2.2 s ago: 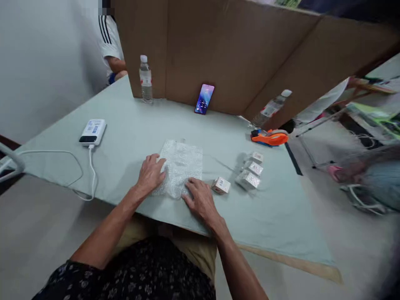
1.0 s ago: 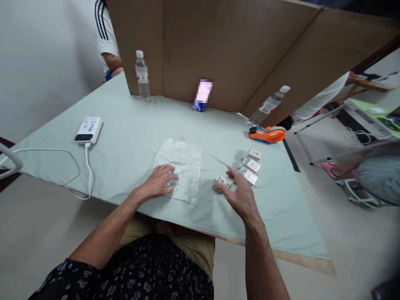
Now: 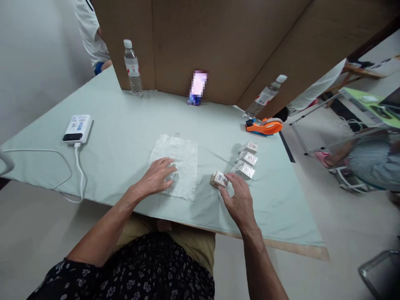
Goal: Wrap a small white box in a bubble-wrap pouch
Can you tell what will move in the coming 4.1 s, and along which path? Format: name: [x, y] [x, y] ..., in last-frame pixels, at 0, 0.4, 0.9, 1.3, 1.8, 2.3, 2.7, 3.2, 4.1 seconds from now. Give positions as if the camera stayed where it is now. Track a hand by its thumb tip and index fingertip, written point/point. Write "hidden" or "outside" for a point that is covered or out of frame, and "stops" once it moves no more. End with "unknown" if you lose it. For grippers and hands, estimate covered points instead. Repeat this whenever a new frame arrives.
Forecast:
small white box: [219, 179] [220, 179] [219, 180] [187, 166] [185, 165] [178, 172] [178, 172] [176, 171] [177, 174]
clear bubble-wrap pouch: [176, 166] [176, 166] [177, 174] [176, 174] [175, 174] [176, 173] stops
left hand: [168, 180]/[175, 172] [172, 183]/[176, 170] [175, 193]/[179, 179] [168, 190]/[171, 173] [170, 189]/[170, 169] [168, 191]/[167, 166] stops
right hand: [221, 186]/[222, 175] [217, 184]/[225, 170] [216, 184]/[223, 174] [185, 173]/[189, 159] [182, 171]/[186, 158] [176, 179]/[179, 164] [176, 180]/[179, 165] [180, 172]/[182, 165] [178, 181]/[178, 166]

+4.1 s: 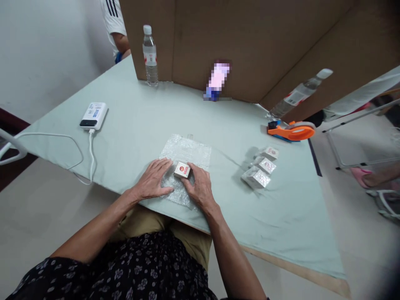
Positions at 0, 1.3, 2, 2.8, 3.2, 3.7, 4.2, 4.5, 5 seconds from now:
clear bubble-wrap pouch: [184, 168] [181, 169] [184, 158] [183, 163] [183, 163] [181, 163] [182, 161] [186, 162] [192, 169]
left hand: [172, 188]/[174, 162] [164, 191]/[172, 185] [176, 168]/[177, 168] [176, 172]/[177, 173] [177, 171]/[177, 172] [162, 167]/[158, 157] [166, 167]/[161, 169] [175, 170]/[175, 170] [180, 176]/[183, 175]
right hand: [183, 178]/[185, 163] [185, 177]/[185, 162] [186, 179]/[188, 169] [187, 173]/[187, 175] [181, 182]/[176, 176] [174, 180]/[173, 173] [174, 179]/[174, 175] [176, 180]/[177, 176] [207, 186]/[213, 180]

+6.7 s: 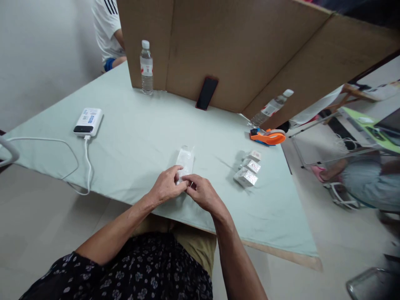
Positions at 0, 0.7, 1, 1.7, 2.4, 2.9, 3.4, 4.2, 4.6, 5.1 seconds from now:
clear bubble-wrap pouch: [184, 167] [185, 170] [186, 169] [189, 177] [187, 177] [186, 176] [185, 177] [184, 178] [183, 177] [181, 175]
left hand: [184, 182]/[184, 169] [181, 181]/[188, 166] [182, 181]/[187, 175] [181, 181]/[186, 178] [180, 180]/[181, 173] [182, 179]/[182, 173] [181, 175]/[183, 171] [185, 183]/[183, 161] [182, 179]/[180, 160] [181, 174]/[179, 157]
right hand: [186, 186]/[179, 179] [190, 169]/[192, 167] [185, 164]/[190, 167] [188, 165]/[187, 170] [188, 170]/[185, 174] [188, 176]/[183, 177] [183, 181]/[183, 172] [188, 176]/[186, 175] [188, 167]/[186, 172] [183, 165]/[181, 166]

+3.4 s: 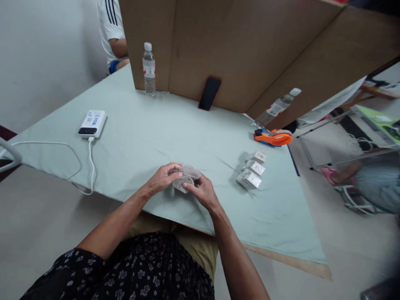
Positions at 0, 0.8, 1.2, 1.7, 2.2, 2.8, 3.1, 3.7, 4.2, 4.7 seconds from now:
small white box: [183, 182] [184, 183] [183, 181] [181, 179] [180, 177] [183, 178] [182, 178] [174, 169] [142, 151] [144, 140]
clear bubble-wrap pouch: [186, 178] [185, 180] [183, 179] [181, 177] [180, 176] [184, 177] [183, 178] [175, 169] [144, 152] [145, 141]
left hand: [182, 176]/[184, 173] [186, 185]/[184, 162] [183, 180]/[181, 161] [182, 176]/[180, 159] [180, 175]/[179, 159] [179, 173]/[180, 161] [178, 173]/[178, 160] [170, 175]/[173, 153] [140, 156]/[138, 137] [141, 146]/[139, 127]
right hand: [184, 183]/[184, 174] [189, 178]/[187, 176] [188, 169]/[187, 174] [184, 166]/[182, 167] [183, 178]/[178, 173] [182, 181]/[180, 176] [198, 193]/[197, 185] [198, 196]/[197, 189] stops

